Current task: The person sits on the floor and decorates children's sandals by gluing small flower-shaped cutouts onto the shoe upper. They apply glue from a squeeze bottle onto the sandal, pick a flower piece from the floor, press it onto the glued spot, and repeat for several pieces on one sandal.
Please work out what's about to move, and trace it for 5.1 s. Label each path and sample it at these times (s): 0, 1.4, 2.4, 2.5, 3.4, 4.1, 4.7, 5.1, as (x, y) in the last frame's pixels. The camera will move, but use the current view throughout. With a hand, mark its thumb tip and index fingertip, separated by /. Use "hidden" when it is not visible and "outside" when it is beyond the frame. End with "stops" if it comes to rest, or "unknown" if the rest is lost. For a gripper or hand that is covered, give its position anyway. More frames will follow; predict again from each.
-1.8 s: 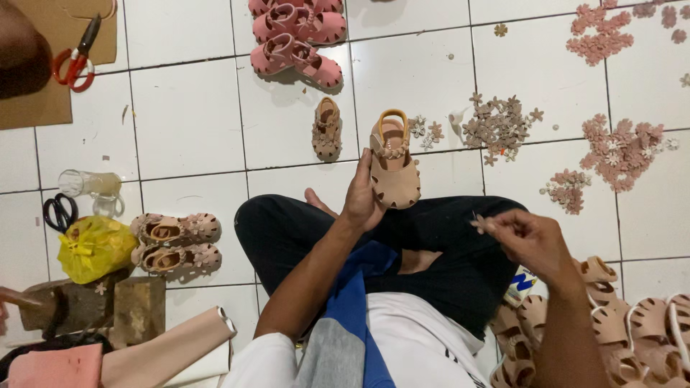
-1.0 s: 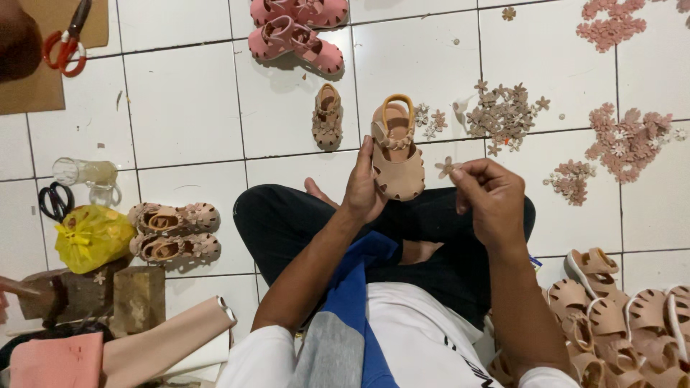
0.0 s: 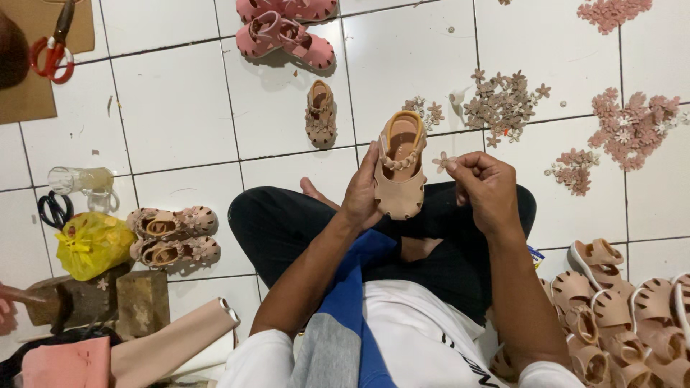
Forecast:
beige child's sandal: (401, 169) (376, 165) (378, 163) (381, 162) (397, 156) (397, 159) (405, 169) (410, 176)
beige flower cutout: (443, 162) (435, 149) stops
beige flower cutout: hidden hidden (455, 132) (454, 137) (403, 186) (407, 184) (413, 193) (409, 201)
left hand: (372, 145)/(403, 138) (345, 144)/(385, 141) (348, 139)/(394, 138) (349, 142)/(392, 137) (363, 144)/(398, 143) (363, 146)/(396, 144) (375, 148)/(406, 148) (383, 152)/(410, 163)
right hand: (450, 163)/(450, 169) (447, 148)/(456, 140) (455, 137)/(452, 132) (457, 141)/(453, 136) (415, 189)/(417, 191) (414, 182)/(419, 192) (411, 202)/(407, 181) (406, 206)/(408, 202)

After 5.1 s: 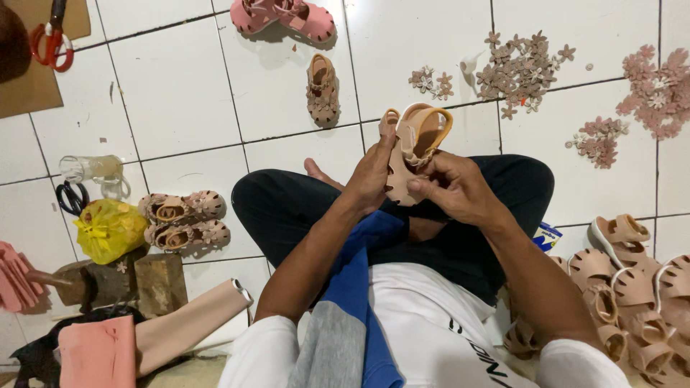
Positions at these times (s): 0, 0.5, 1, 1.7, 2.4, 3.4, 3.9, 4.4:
beige child's sandal: (415, 154) (413, 155) (410, 156) (411, 158) (410, 158) (401, 141) (355, 139) (358, 153)
beige flower cutout: (414, 181) (411, 183) (408, 186) (408, 187) (408, 187) (410, 164) (364, 163) (361, 180)
left hand: (386, 129)/(416, 139) (388, 126)/(421, 141) (387, 129)/(413, 142) (389, 131)/(416, 146) (390, 129)/(416, 147) (368, 124)/(397, 124) (326, 127)/(356, 118) (328, 131)/(353, 128)
right hand: (411, 186)/(413, 182) (419, 189)/(418, 185) (413, 192)/(413, 186) (411, 189)/(412, 190) (413, 193)/(411, 189) (433, 170)/(436, 169) (448, 144)/(453, 134) (436, 117)/(449, 118)

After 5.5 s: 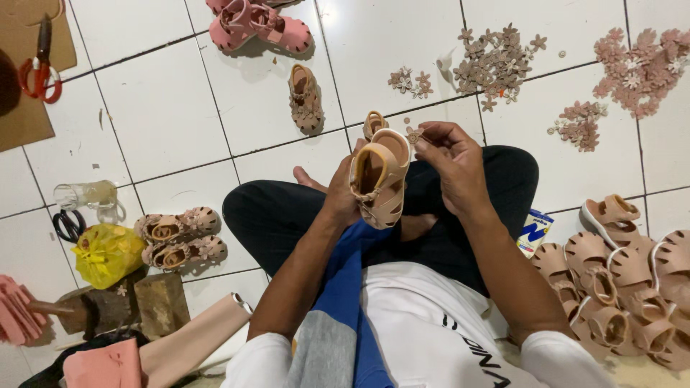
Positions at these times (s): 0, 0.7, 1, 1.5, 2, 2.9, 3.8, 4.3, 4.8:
beige child's sandal: (381, 179) (382, 180) (389, 185) (388, 188) (388, 188) (387, 185) (351, 164) (365, 147) (376, 143)
beige flower cutout: (415, 135) (416, 138) (425, 144) (427, 149) (427, 150) (422, 146) (481, 178) stops
beige flower cutout: hidden hidden hidden hidden hidden hidden (351, 193) (378, 175) (399, 155)
white glue squeeze bottle: (444, 64) (444, 64) (444, 64) (444, 64) (444, 64) (444, 64) (444, 64) (446, 60) (471, 125)
left hand: (356, 143)/(390, 154) (357, 147)/(384, 156) (366, 146)/(397, 160) (365, 148)/(397, 164) (365, 150)/(395, 164) (363, 146)/(391, 156) (325, 142)/(352, 133) (327, 131)/(353, 123) (345, 129)/(365, 125)
right hand: (421, 144)/(422, 130) (662, 128)/(655, 132) (465, 167)/(472, 147) (447, 145)/(447, 144) (454, 145)/(446, 143) (527, 141)/(522, 144) (506, 132)/(516, 123) (429, 64)/(446, 59) (475, 129)/(474, 119)

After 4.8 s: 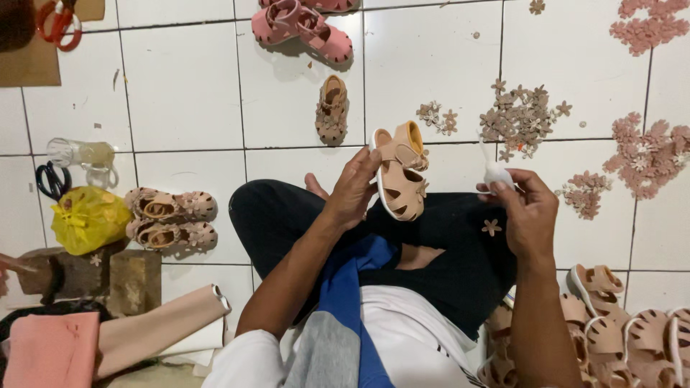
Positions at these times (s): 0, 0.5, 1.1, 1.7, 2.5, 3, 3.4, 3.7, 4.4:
beige child's sandal: (400, 172) (400, 187) (401, 188) (402, 189) (406, 191) (406, 192) (397, 191) (386, 188) (387, 184)
white glue squeeze bottle: (497, 178) (469, 226) (467, 221) (481, 222) (478, 219) (481, 218) (510, 212) (493, 141) (473, 130)
left hand: (374, 153)/(391, 151) (380, 164)/(388, 162) (383, 167)/(391, 162) (384, 165)/(394, 165) (387, 171)/(396, 167) (388, 172)/(394, 167) (381, 169)/(387, 167) (364, 165)/(375, 165) (364, 165)/(375, 165)
right hand: (497, 181)/(498, 171) (480, 218)/(490, 205) (477, 214)/(490, 204) (487, 214)/(497, 208) (482, 217)/(494, 207) (482, 219)/(494, 207) (511, 212)/(525, 200) (481, 144)/(491, 141) (508, 156)/(516, 147)

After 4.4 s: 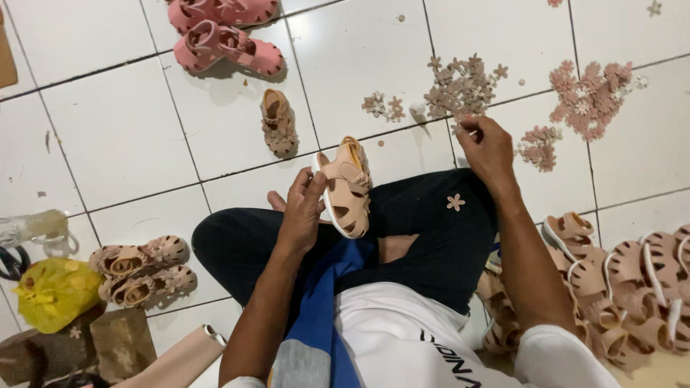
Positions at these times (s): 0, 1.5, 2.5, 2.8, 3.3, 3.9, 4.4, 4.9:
beige child's sandal: (345, 188) (377, 205) (379, 209) (383, 213) (385, 217) (391, 218) (392, 216) (382, 205)
beige flower cutout: (455, 202) (389, 192) (395, 198) (397, 202) (398, 208) (406, 210) (407, 208) (396, 194)
left hand: (316, 175)/(330, 170) (361, 192)/(363, 180) (365, 194)/(366, 180) (371, 199)/(371, 182) (374, 205)/(376, 181) (381, 209)/(379, 186) (383, 210)/(380, 183) (363, 193)/(367, 179)
right hand: (457, 130)/(463, 120) (400, 196)/(405, 194) (408, 193)/(412, 184) (396, 208)/(393, 198) (398, 210)/(393, 203) (404, 213)/(397, 205) (407, 210)/(400, 207) (414, 202)/(415, 184)

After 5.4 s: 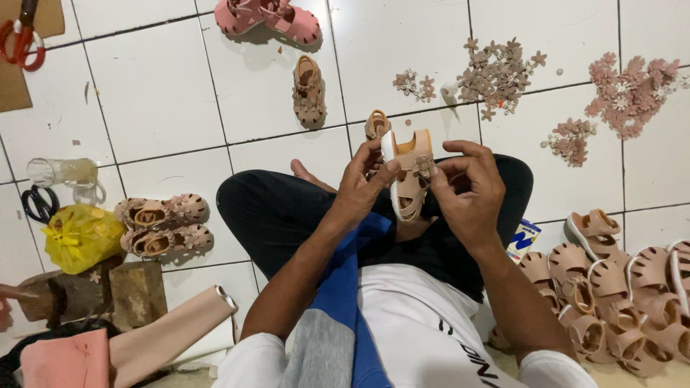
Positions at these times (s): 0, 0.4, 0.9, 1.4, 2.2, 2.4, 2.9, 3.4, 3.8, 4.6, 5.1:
beige child's sandal: (409, 175) (370, 169) (365, 143) (355, 140) (354, 138) (354, 139) (358, 141) stops
beige flower cutout: (424, 166) (354, 152) (344, 126) hidden hidden hidden hidden hidden hidden hidden hidden
beige flower cutout: hidden (381, 195) (374, 163) (360, 161) (353, 168) (354, 169) (357, 170) (357, 171) stops
white glue squeeze bottle: (450, 92) (450, 92) (453, 85) (456, 147) (417, 195) (411, 195) (412, 195) (417, 194) (423, 202) (417, 199) (421, 195)
left hand: (395, 162)/(394, 145) (343, 143)/(373, 137) (330, 124)/(363, 114) (322, 127)/(357, 116) (324, 131)/(353, 118) (323, 131)/(354, 117) (331, 132)/(356, 121) (329, 133)/(360, 122) stops
right hand: (434, 167)/(440, 165) (465, 141)/(473, 129) (443, 82)/(459, 76) (463, 149)/(461, 140) (430, 192)/(438, 182) (424, 192)/(431, 182) (424, 191)/(431, 183) (428, 191)/(437, 184) (436, 199)/(446, 193) (428, 198)/(437, 187) (430, 195)/(439, 185)

